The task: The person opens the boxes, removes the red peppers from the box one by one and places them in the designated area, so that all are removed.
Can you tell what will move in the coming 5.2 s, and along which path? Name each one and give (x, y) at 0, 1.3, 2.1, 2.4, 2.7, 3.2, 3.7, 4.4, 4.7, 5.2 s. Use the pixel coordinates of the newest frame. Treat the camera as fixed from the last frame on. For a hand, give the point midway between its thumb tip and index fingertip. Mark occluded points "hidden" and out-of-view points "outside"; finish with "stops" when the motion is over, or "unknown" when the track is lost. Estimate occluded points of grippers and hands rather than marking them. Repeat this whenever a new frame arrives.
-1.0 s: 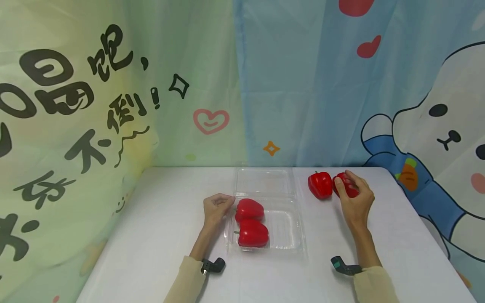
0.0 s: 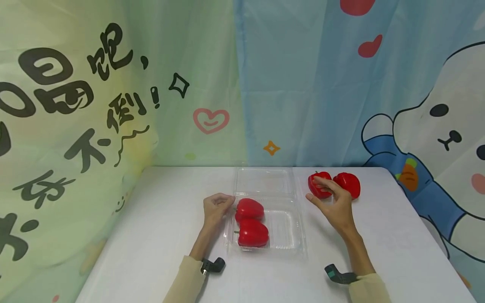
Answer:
right hand: (319, 186) (287, 204) (272, 214) (268, 218) (262, 223) (260, 227) stops

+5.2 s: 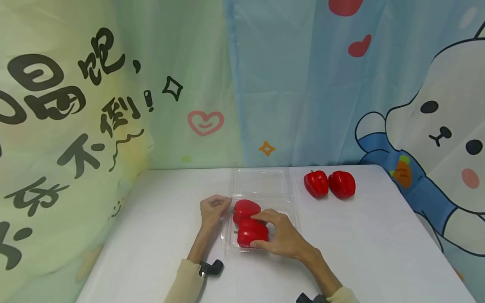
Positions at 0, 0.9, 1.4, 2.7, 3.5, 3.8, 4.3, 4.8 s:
red bell pepper: (253, 233) (257, 229) (260, 227) (265, 223) (271, 217) (273, 215) (277, 213) (282, 211)
right hand: (258, 229) (262, 224) (266, 221) (272, 218) (278, 212) (280, 211) (284, 209) (290, 206)

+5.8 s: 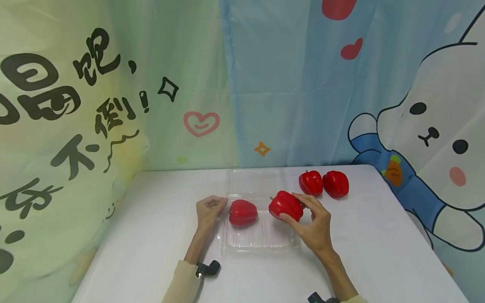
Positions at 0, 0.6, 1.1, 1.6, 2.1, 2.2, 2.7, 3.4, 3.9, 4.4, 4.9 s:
red bell pepper: (286, 206) (295, 204) (302, 203) (304, 203) (309, 205) (310, 205) (313, 206) (317, 208) (320, 210) stops
right hand: (295, 202) (305, 199) (312, 198) (316, 198) (321, 199) (321, 199) (325, 200) (328, 202) (331, 205) stops

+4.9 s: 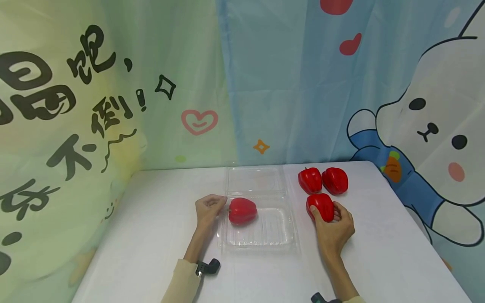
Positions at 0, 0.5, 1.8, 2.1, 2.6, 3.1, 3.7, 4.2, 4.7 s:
right hand: (330, 202) (330, 203) (332, 201) (334, 198) (327, 195) (309, 197) (291, 202) (282, 204) (271, 203)

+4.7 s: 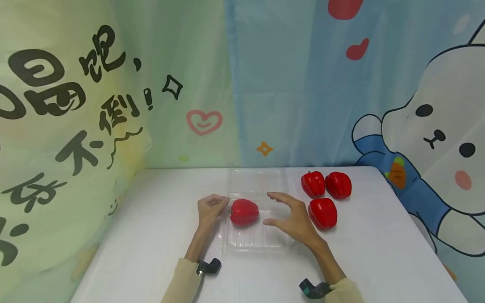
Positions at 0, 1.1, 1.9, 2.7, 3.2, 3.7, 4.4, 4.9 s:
right hand: (274, 205) (264, 205) (258, 203) (254, 204) (253, 206) (253, 207) (252, 211) (254, 212)

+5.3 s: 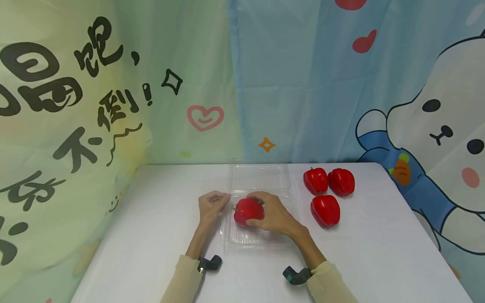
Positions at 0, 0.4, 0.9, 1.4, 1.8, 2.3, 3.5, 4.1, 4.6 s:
red bell pepper: (249, 211) (251, 210) (254, 209) (256, 207) (258, 208) (260, 208) (265, 206) (268, 205) (271, 204)
right hand: (257, 209) (257, 207) (257, 205) (260, 204) (262, 204) (264, 204) (269, 202) (273, 202) (276, 200)

